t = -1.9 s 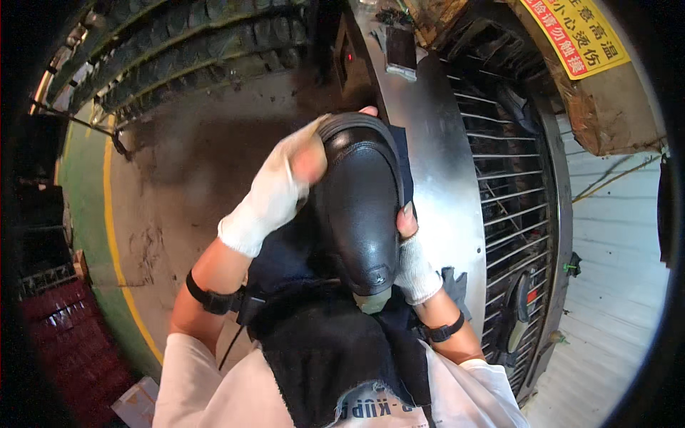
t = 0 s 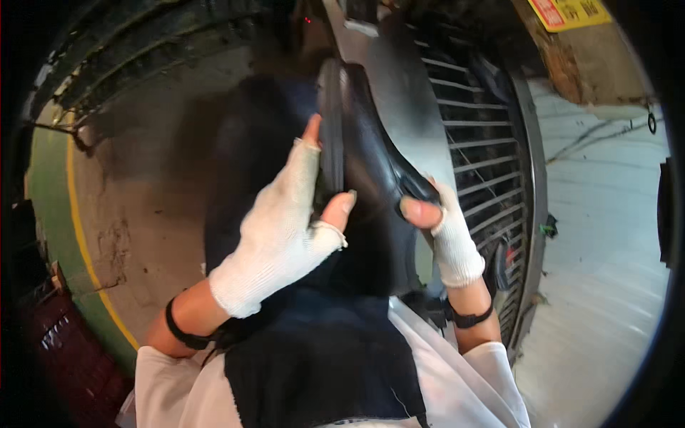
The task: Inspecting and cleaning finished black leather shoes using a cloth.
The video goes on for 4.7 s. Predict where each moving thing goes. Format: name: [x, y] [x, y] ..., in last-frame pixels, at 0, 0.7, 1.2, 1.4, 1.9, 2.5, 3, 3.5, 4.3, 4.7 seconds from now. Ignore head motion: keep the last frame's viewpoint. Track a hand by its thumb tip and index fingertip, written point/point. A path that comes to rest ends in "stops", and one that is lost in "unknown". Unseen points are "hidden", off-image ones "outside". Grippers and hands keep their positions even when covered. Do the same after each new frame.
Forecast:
black leather shoe: [369, 155] [312, 154] [320, 143] [323, 131] [319, 107] [339, 115] [354, 202] [481, 205] hidden hidden
black rubber sole: hidden hidden hidden hidden hidden hidden [461, 66] [461, 66] [450, 76] [450, 122]
left hand: [345, 204]/[309, 115] [274, 178]/[293, 136] [310, 240]/[315, 193] [315, 191]/[314, 157] [318, 127]/[309, 94] [328, 204]/[315, 102] [323, 111]/[283, 42] [340, 175]/[343, 180] [347, 197]/[332, 194] [343, 182]/[337, 177]
right hand: [401, 203]/[392, 175] [342, 127]/[347, 99] [361, 229]/[355, 197] [344, 196]/[351, 160] [326, 125]/[332, 96] [345, 187]/[341, 102] [359, 197]/[327, 181] [481, 215]/[471, 206] [442, 84]/[447, 86] [433, 171]/[428, 160]

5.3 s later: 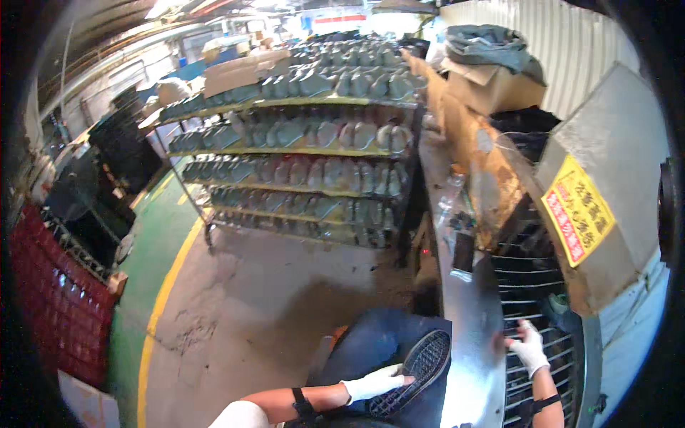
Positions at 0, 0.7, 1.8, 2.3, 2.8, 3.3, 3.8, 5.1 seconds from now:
black leather shoe: [560, 314] [549, 316] [449, 371] [434, 371] [411, 376] [420, 375] [401, 371] [438, 395]
black rubber sole: [412, 372] [430, 360] [399, 387] [401, 356] [419, 321] [422, 325] [402, 331] [428, 369]
left hand: [415, 378]/[419, 369] [420, 373]/[420, 372] [440, 337]/[436, 312] [421, 336]/[421, 323] [405, 295]/[436, 300] [413, 306]/[446, 308] [399, 390]/[409, 315] [442, 400]/[445, 347]
right hand: [507, 344]/[521, 317] [539, 332]/[547, 311] [452, 401]/[468, 373] [456, 371]/[432, 370] [442, 367]/[409, 365] [450, 367]/[416, 369] [426, 371]/[401, 381] [442, 395]/[453, 353]

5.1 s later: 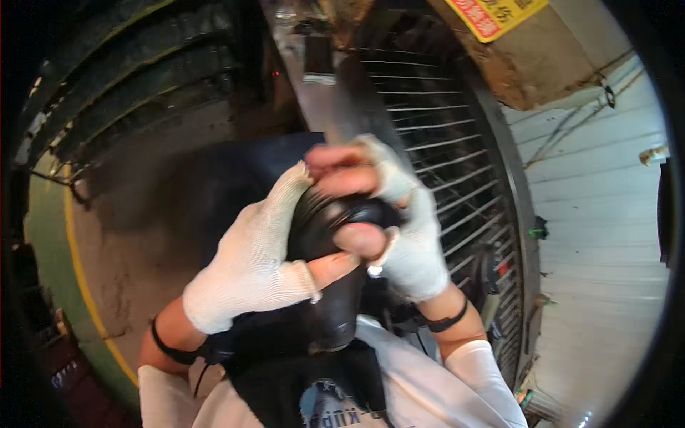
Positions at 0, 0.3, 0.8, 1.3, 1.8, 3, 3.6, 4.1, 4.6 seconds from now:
black leather shoe: [334, 257] [230, 190] [292, 220] [264, 218] [284, 204] [324, 259] [331, 258] [481, 264] [506, 288]
black rubber sole: [305, 214] [264, 150] [295, 201] [287, 219] [304, 281] [333, 316] [293, 273] [465, 260] hidden
left hand: [344, 264]/[316, 172] [309, 180]/[255, 126] [336, 253]/[299, 169] [259, 212]/[250, 168] [287, 283]/[287, 256] [323, 308]/[351, 217] [325, 213]/[314, 149] [305, 256]/[293, 245] [310, 237]/[299, 241]
right hand: [335, 261]/[327, 178] [303, 255]/[336, 177] [318, 275]/[360, 193] [308, 179]/[310, 160] [323, 287]/[317, 254] [373, 192]/[339, 201] [325, 237]/[316, 228] [470, 270]/[491, 245] [350, 143]/[362, 117]

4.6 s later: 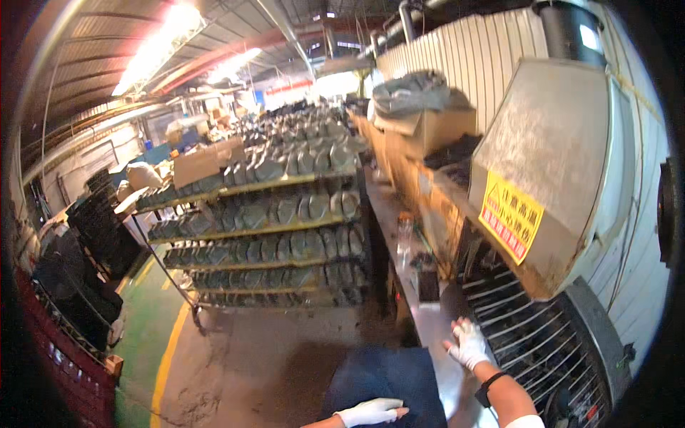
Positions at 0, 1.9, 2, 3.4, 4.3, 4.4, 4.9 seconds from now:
left hand: [407, 409]/[398, 413] [414, 381]/[401, 398] stops

